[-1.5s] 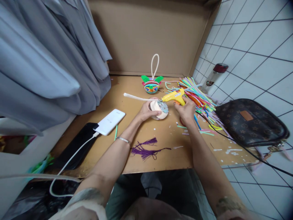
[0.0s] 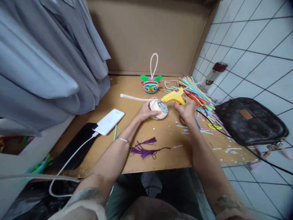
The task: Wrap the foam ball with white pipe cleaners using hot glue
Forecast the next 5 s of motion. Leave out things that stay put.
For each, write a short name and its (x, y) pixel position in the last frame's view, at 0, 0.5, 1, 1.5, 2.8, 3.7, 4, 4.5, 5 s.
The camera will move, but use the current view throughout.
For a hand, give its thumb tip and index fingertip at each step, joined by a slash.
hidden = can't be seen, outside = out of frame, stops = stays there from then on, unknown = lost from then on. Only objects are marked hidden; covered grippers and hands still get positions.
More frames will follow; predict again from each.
yellow hot glue gun: (174, 96) (174, 96) (175, 96) (175, 96) (178, 102) (181, 109) stops
white pipe cleaner: (136, 98) (138, 99) (135, 97) (137, 98) (136, 97) (189, 104) (189, 109) (186, 111) (184, 112)
right hand: (175, 103)/(175, 100) (175, 103)/(176, 101) (174, 102)/(175, 101) (176, 102)/(177, 100) (178, 106)/(183, 102) (165, 103)/(163, 104) (164, 105)/(164, 106) (163, 108)/(162, 109) (161, 109)/(161, 109)

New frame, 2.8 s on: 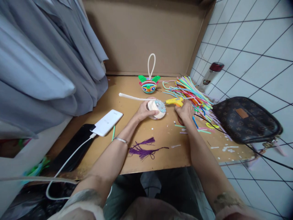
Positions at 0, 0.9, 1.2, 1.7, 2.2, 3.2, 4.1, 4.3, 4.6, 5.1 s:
yellow hot glue gun: (176, 102) (180, 109) stops
white pipe cleaner: (134, 98) (187, 104) (186, 109) (184, 111) (182, 111) (175, 123) (173, 124) stops
left hand: (159, 113)/(157, 102) (159, 113)/(157, 100) (159, 113)/(156, 100) (159, 113)/(156, 101) (159, 114)/(156, 101) (152, 104)/(152, 101) (152, 103)/(149, 97) (152, 103)/(152, 98) stops
right hand: (176, 106)/(181, 102) (162, 103)/(161, 104) (162, 105)/(162, 106) (161, 108)/(160, 109) (159, 109)/(159, 110) (153, 110)/(153, 111) stops

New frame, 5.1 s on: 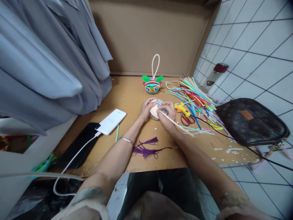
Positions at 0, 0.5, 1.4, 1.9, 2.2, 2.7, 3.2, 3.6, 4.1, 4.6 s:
foam ball partly wrapped in white: (157, 109) (157, 110) (159, 109) (159, 109) (161, 109) (161, 108) (158, 108) (158, 107) (156, 99) (159, 101)
yellow hot glue gun: (182, 109) (182, 109) (182, 109) (182, 109) (182, 109) (182, 109) (182, 109) (182, 109) (182, 109) (178, 102)
white pipe cleaner: (176, 124) (176, 124) (176, 123) (177, 121) (178, 121) (179, 110) (160, 107) (146, 105) (147, 95) (144, 92)
left hand: (156, 103)/(155, 101) (156, 102)/(155, 100) (155, 100)/(158, 102) (159, 105)/(157, 99) (159, 105)/(160, 103) (167, 116)/(161, 100) unknown
right hand: (158, 110)/(158, 111) (158, 111)/(158, 111) (160, 110)/(161, 111) (160, 109)/(161, 110) (161, 108)/(162, 109) (162, 108)/(162, 102) (165, 108)/(165, 100) (167, 103)/(165, 101) (179, 94)/(179, 93) (179, 106)/(184, 106)

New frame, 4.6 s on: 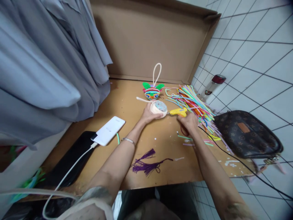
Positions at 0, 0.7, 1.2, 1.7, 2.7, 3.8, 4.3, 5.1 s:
yellow hot glue gun: (179, 112) (171, 94) (171, 96) stops
white pipe cleaner: (144, 100) (147, 101) (152, 103) stops
right hand: (179, 115)/(184, 115) (172, 100)/(176, 97) (171, 101)/(175, 98) (168, 102)/(174, 100) (171, 102)/(175, 102) stops

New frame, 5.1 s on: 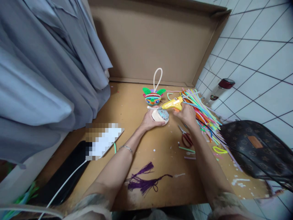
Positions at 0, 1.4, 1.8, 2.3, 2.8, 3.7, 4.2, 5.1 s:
white pipe cleaner: (152, 108) (152, 106) (151, 106) (148, 103) stops

